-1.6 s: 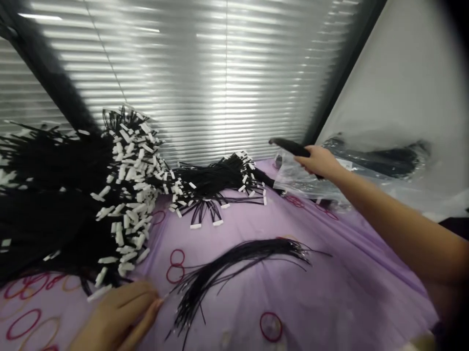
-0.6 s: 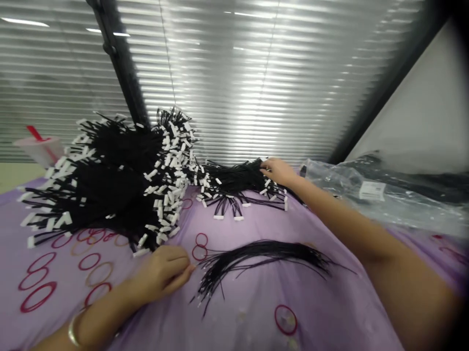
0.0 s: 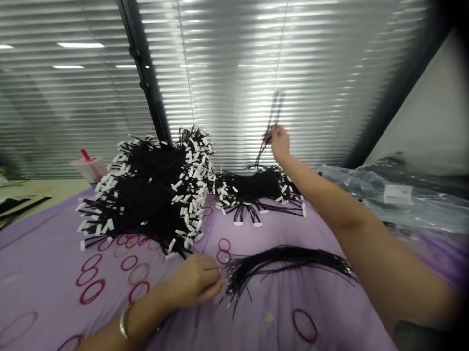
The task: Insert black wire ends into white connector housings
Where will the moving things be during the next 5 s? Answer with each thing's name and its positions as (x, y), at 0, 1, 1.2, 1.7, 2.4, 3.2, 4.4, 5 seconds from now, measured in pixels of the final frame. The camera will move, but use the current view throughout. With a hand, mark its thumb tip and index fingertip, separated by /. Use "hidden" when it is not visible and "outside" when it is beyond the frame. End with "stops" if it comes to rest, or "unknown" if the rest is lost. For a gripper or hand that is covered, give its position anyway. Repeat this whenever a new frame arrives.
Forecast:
black wire harness with white connector: (270, 135) (261, 223) (256, 223) (256, 229) stops
single thin black wire: hidden hidden hidden (291, 249) (287, 239) (286, 237) hidden hidden
left hand: (222, 279)/(213, 288) (238, 234)/(235, 227) (231, 234)/(228, 228) (233, 242)/(231, 237) (239, 248)/(237, 246) (240, 250)/(239, 248) (232, 240)/(229, 237) (235, 243)/(232, 241)
right hand: (276, 122)/(268, 126) (253, 251)/(249, 252) (241, 261)/(240, 263) (242, 262)/(242, 262) (245, 246)/(244, 252) (245, 246)/(246, 254) (252, 246)/(252, 249) (247, 244)/(245, 249)

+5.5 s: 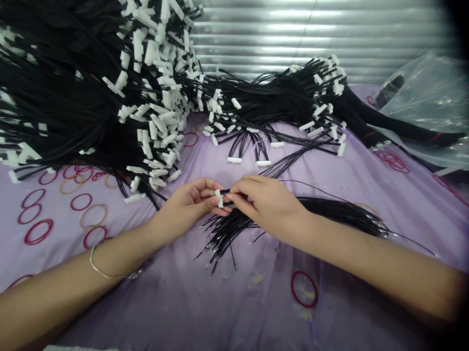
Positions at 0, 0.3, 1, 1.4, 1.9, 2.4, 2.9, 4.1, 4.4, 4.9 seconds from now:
single thin black wire: hidden hidden hidden (300, 202) (307, 191) (309, 190) (301, 190) (310, 193) hidden hidden
single thin black wire: hidden hidden hidden hidden hidden hidden hidden hidden (315, 205) (305, 198)
left hand: (226, 199)/(224, 192) (227, 199)/(225, 193) (219, 189)/(218, 184) (221, 191)/(220, 184) (221, 194)/(222, 188) (223, 195)/(225, 190) (225, 200)/(227, 195) (226, 208)/(224, 202) (219, 188)/(219, 183) (222, 195)/(224, 189)
right hand: (233, 194)/(234, 200) (231, 197)/(233, 200) (228, 218)/(230, 221) (234, 211)/(231, 213) (247, 193)/(249, 203) (248, 191)/(251, 202) (237, 197)/(237, 205) (230, 202)/(234, 207) (234, 207)/(235, 205) (238, 202)/(237, 207)

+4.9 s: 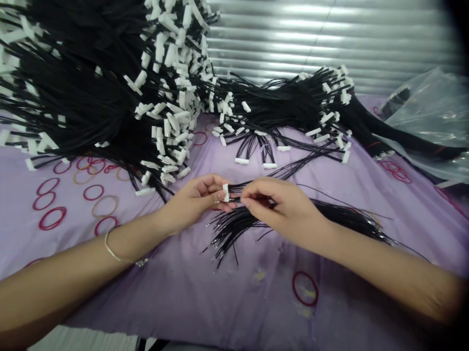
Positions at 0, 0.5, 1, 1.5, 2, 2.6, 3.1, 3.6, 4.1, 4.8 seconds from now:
single thin black wire: (311, 200) (322, 198) (320, 196) (321, 197) (316, 200) (315, 198) (315, 200) hidden hidden hidden
single thin black wire: hidden hidden hidden hidden hidden hidden hidden (319, 217) (314, 201) (305, 196)
right hand: (247, 201)/(245, 205) (256, 193)/(255, 199) (257, 192)/(255, 195) (255, 192)/(254, 197) (252, 194)/(248, 196) (246, 201)/(246, 207) (246, 200)/(246, 202) (259, 217)/(263, 224) (252, 202)/(250, 208) (245, 202)/(241, 206)

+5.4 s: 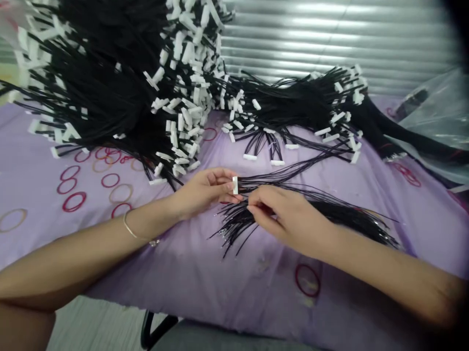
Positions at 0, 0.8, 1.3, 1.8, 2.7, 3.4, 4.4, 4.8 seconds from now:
single thin black wire: hidden (317, 207) (323, 199) (319, 198) (316, 196) hidden hidden hidden
right hand: (252, 205)/(254, 210) (251, 214)/(253, 217) (268, 192)/(268, 196) (263, 190)/(263, 193) (247, 195)/(245, 200) (252, 225)/(255, 231) (253, 198)/(250, 201) (250, 198)/(250, 188)

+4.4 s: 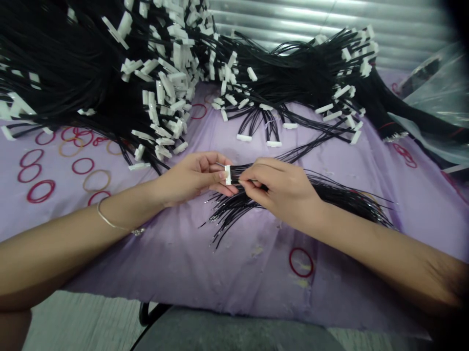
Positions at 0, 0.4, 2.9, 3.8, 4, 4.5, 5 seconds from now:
black wire harness with white connector: (277, 161) (286, 158) (270, 142) (271, 156) stops
left hand: (231, 175)/(234, 168) (234, 174)/(233, 168) (232, 158)/(226, 156) (227, 165)/(228, 160) stops
right hand: (246, 182)/(243, 186) (244, 182)/(244, 171) (251, 150)/(240, 133) (242, 166)/(243, 173) (245, 162)/(247, 170) (245, 163)/(248, 173) (244, 160)/(243, 166)

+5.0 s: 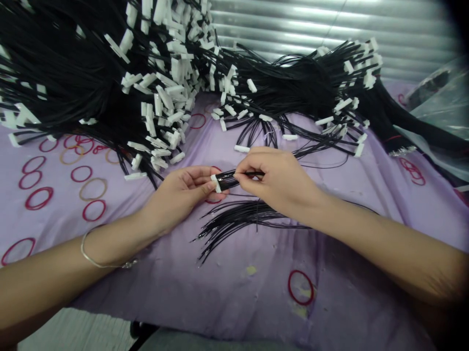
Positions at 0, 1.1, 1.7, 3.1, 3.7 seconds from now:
right hand: (240, 174)/(238, 180) (237, 175)/(238, 183) (229, 179)/(228, 181) (237, 181)/(234, 187) (232, 182)/(232, 190)

